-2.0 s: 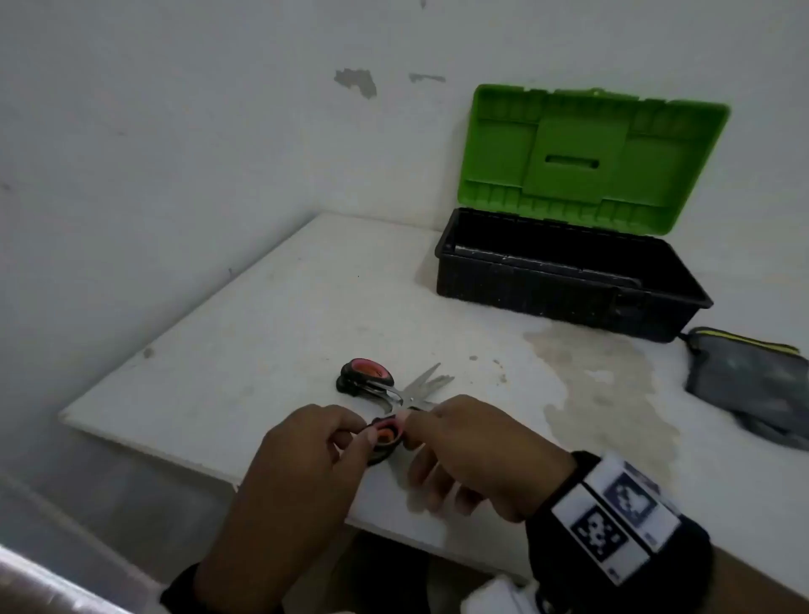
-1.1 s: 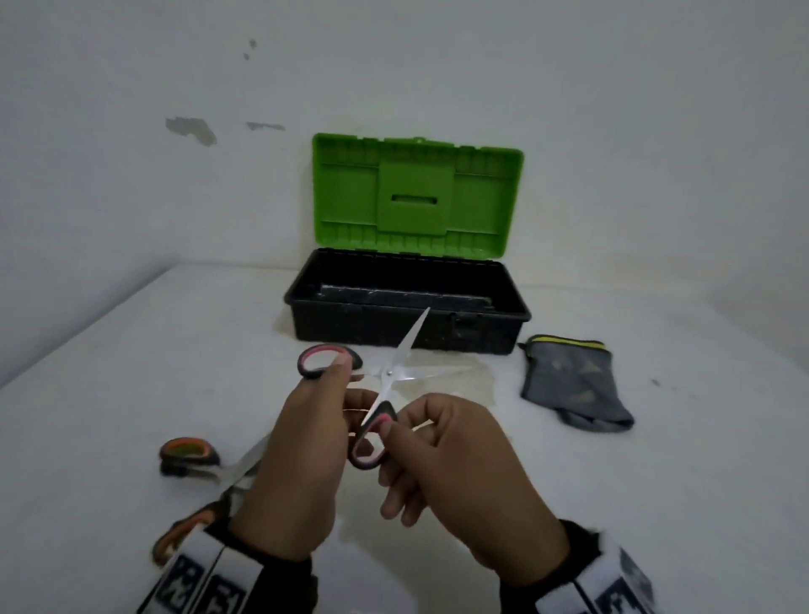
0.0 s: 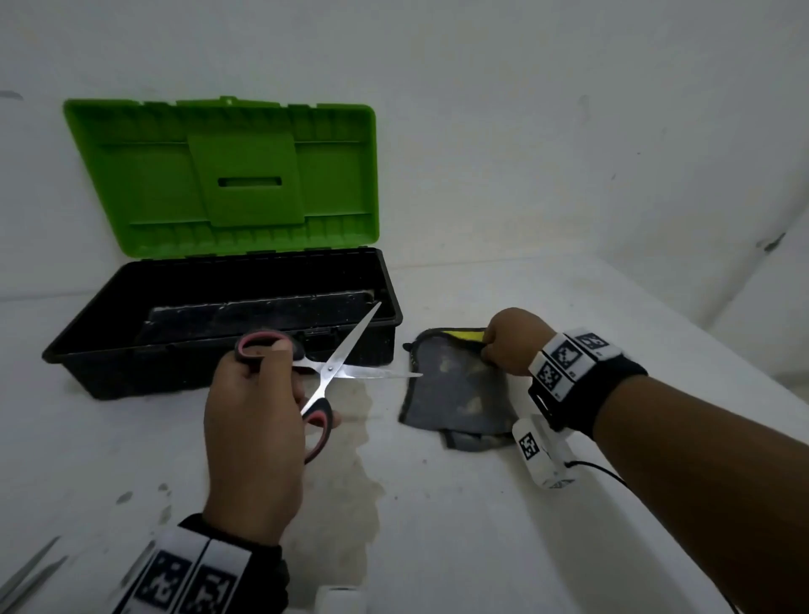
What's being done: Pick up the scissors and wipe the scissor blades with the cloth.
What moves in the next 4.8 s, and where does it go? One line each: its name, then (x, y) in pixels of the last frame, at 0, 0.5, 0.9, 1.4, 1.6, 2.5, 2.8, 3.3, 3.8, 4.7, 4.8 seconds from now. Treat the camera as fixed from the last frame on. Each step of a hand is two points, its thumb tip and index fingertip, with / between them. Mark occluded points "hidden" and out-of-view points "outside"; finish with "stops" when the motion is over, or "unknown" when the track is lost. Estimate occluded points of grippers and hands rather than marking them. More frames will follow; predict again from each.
red and black handled scissors: (326, 370) (259, 346) (194, 350) (155, 383) (167, 382) (203, 374) (205, 379) (188, 391) (213, 393) (217, 396) (209, 399)
grey and yellow cloth: (460, 386) (459, 385) (333, 502) (265, 522) (281, 514) (308, 514) (318, 516) (385, 517) (345, 513) (357, 520) (369, 528)
left hand: (280, 342)/(300, 349) (189, 325)/(217, 330) (99, 336)/(140, 347) (30, 368)/(105, 376) (37, 361)/(113, 375) (96, 322)/(146, 359) (103, 327)/(150, 365) (103, 336)/(137, 357) (133, 331)/(163, 356) (140, 330)/(163, 358) (134, 333)/(161, 356)
right hand: (486, 348)/(494, 350) (483, 296)/(469, 319) (303, 374)/(287, 386) (203, 395)/(202, 384) (221, 385)/(222, 375) (236, 390)/(232, 377) (246, 394)/(245, 379) (338, 395)/(325, 393) (248, 406)/(268, 410) (273, 415)/(301, 427) (294, 436)/(320, 445)

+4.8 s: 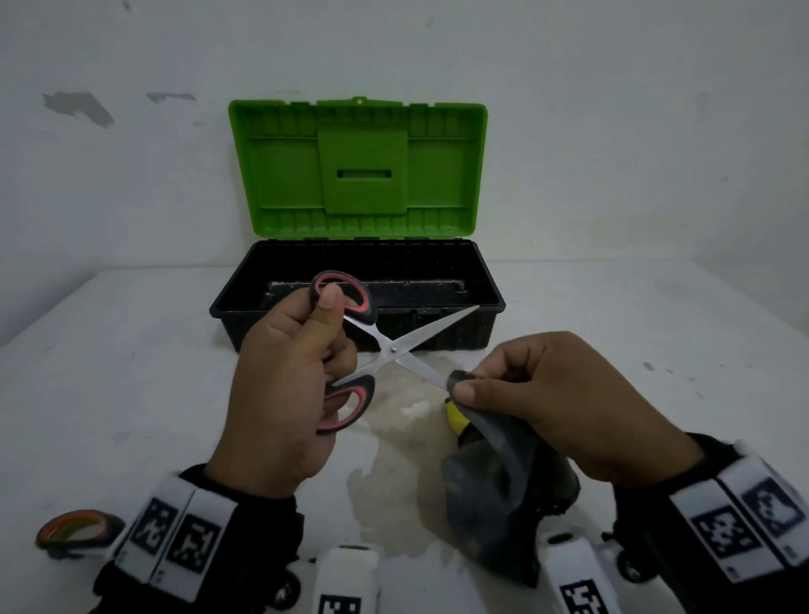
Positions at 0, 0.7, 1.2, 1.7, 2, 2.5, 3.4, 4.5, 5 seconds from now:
red and black handled scissors: (389, 349) (398, 347) (396, 354) (386, 347) (388, 348) (391, 357) (383, 358) (386, 365) (387, 370)
grey and yellow cloth: (503, 479) (482, 466) (482, 461) (444, 453) (448, 446) (453, 452) (504, 424) (433, 448) (481, 425)
left hand: (336, 290)/(358, 310) (350, 296)/(377, 322) (334, 302)/(364, 328) (329, 300)/(351, 336) (321, 298)/(348, 328) (322, 307)/(344, 344) (320, 310)/(341, 338) (359, 321)/(373, 353) (355, 329)/(369, 347)
right hand: (451, 389)/(469, 400) (409, 350)/(426, 360) (419, 336)/(430, 349) (396, 365)/(399, 337) (436, 344)/(421, 325) (437, 354)/(419, 337) (510, 304)/(499, 284) (406, 360)/(391, 337) (468, 308)/(452, 298)

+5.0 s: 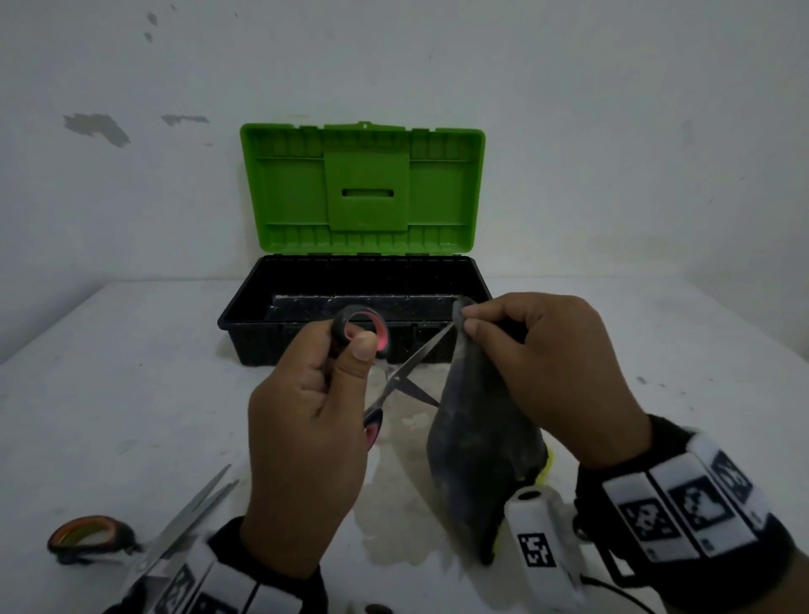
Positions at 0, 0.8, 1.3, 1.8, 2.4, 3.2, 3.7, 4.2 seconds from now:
red and black handled scissors: (394, 379) (386, 359) (385, 361) (394, 368) (384, 360) (408, 359) (401, 345) (387, 358)
grey and yellow cloth: (480, 433) (461, 461) (475, 476) (464, 474) (495, 482) (473, 477) stops
left hand: (366, 340)/(377, 357) (313, 323)/(346, 344) (313, 324)/(341, 354) (321, 333)/(358, 348) (313, 320)/(345, 342) (442, 389)/(431, 360) (396, 368)/(394, 369) (428, 392)/(373, 393)
right hand: (468, 322)/(453, 313) (436, 364)/(418, 356) (461, 377)/(443, 369) (432, 384)/(416, 372) (503, 404)/(491, 396) (432, 353)/(422, 388) (450, 363)/(436, 394) (463, 393)/(451, 394)

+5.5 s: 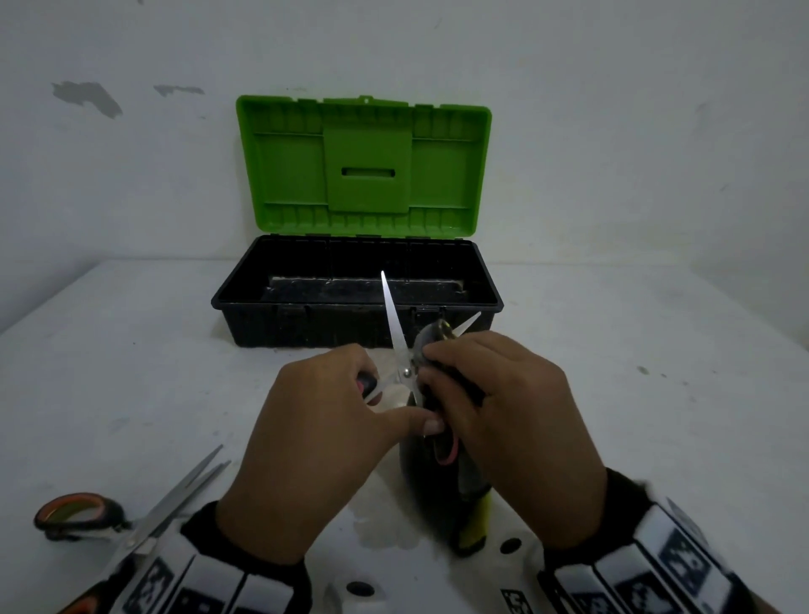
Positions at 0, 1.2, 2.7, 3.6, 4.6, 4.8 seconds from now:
red and black handled scissors: (404, 373) (406, 387) (407, 381) (402, 404) stops
grey and yellow cloth: (445, 471) (476, 432) (444, 481) (474, 451) (466, 463) (465, 477)
left hand: (450, 420)/(385, 398) (455, 436)/(379, 418) (450, 429)/(377, 408) (444, 444)/(366, 447) (448, 429)/(365, 430) (448, 442)/(367, 433)
right hand: (428, 382)/(427, 357) (488, 349)/(477, 332) (431, 389)/(423, 370) (466, 378)/(450, 360) (458, 384)/(442, 367) (441, 406)/(426, 389)

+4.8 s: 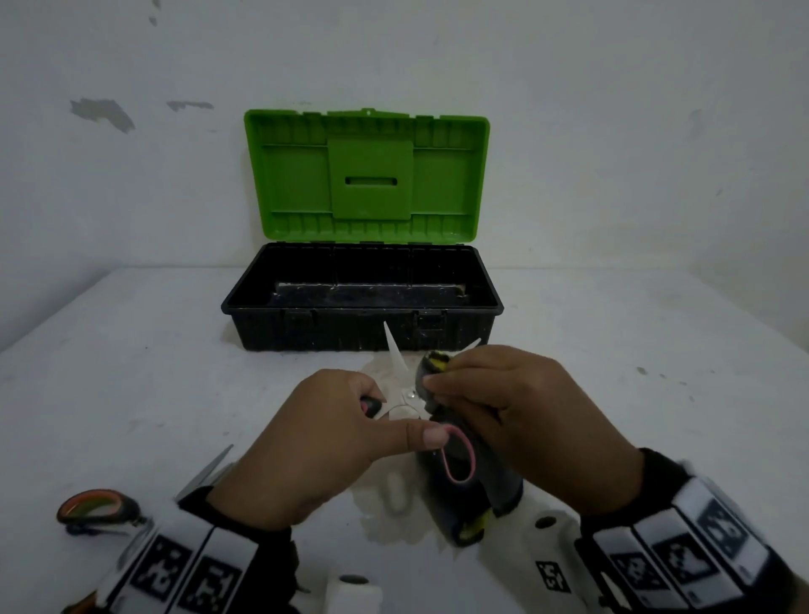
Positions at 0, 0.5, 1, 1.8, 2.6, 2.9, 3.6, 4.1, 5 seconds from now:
red and black handled scissors: (408, 396) (407, 396) (401, 395) (387, 382) (398, 345) (372, 354) (387, 375) (392, 375) (400, 359)
grey and yellow cloth: (468, 471) (469, 470) (471, 450) (488, 448) (442, 476) (425, 500) (442, 454) (437, 456) (446, 439)
left hand: (451, 436)/(374, 430) (453, 450)/(376, 427) (447, 447)/(372, 422) (425, 418)/(358, 407) (344, 330)/(370, 331) (301, 324)/(343, 333) (370, 323)/(386, 353) (367, 326)/(384, 355) (376, 307)/(385, 343)
right hand: (444, 403)/(430, 387) (441, 397)/(434, 392) (457, 371)/(448, 371) (496, 363)/(490, 371) (410, 403)/(400, 417) (390, 435)/(377, 446) (412, 378)/(404, 353) (413, 365)/(406, 364) (435, 333)/(429, 335)

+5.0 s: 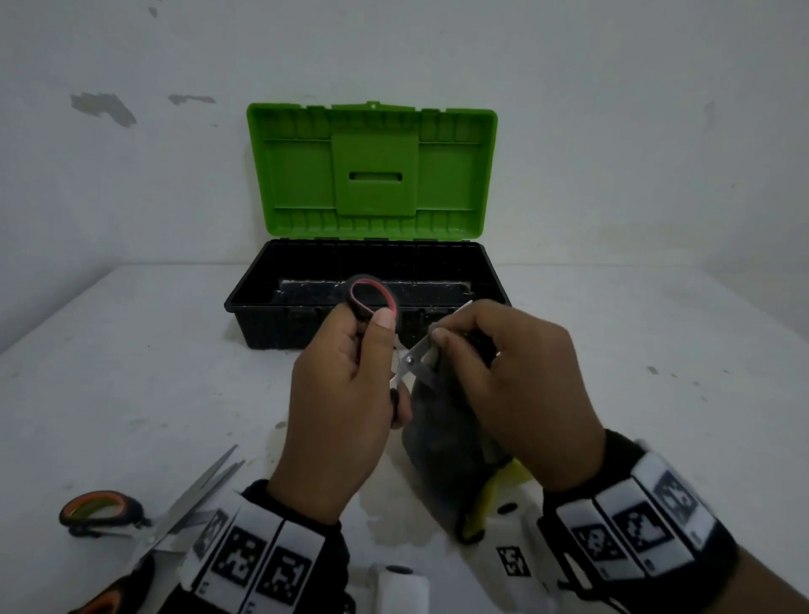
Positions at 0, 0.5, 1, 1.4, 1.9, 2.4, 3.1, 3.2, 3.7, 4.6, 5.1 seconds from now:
red and black handled scissors: (408, 361) (400, 360) (398, 347) (406, 363) (391, 357) (391, 370) (389, 374) (387, 377) (398, 382) (407, 424) (396, 416)
grey and yellow cloth: (455, 443) (475, 417) (436, 445) (462, 417) (457, 435) (447, 448) (459, 423) (470, 416) (459, 425) (488, 405) (457, 446)
left hand: (383, 307)/(392, 344) (384, 315)/(393, 348) (402, 335)/(406, 359) (401, 342)/(404, 361) (354, 308)/(370, 354) (361, 319)/(368, 363) (360, 326)/(370, 372) (360, 328)/(375, 368) (369, 324)/(374, 373) (400, 357)/(400, 402) (386, 352)/(396, 392)
right hand: (444, 333)/(437, 336) (467, 305)/(462, 309) (415, 348)/(411, 354) (458, 303)/(451, 313) (440, 346)/(429, 341) (422, 350)/(427, 353) (460, 322)/(464, 334) (479, 309)/(481, 320) (461, 324)/(466, 335) (495, 303)/(496, 310) (444, 408)/(446, 407)

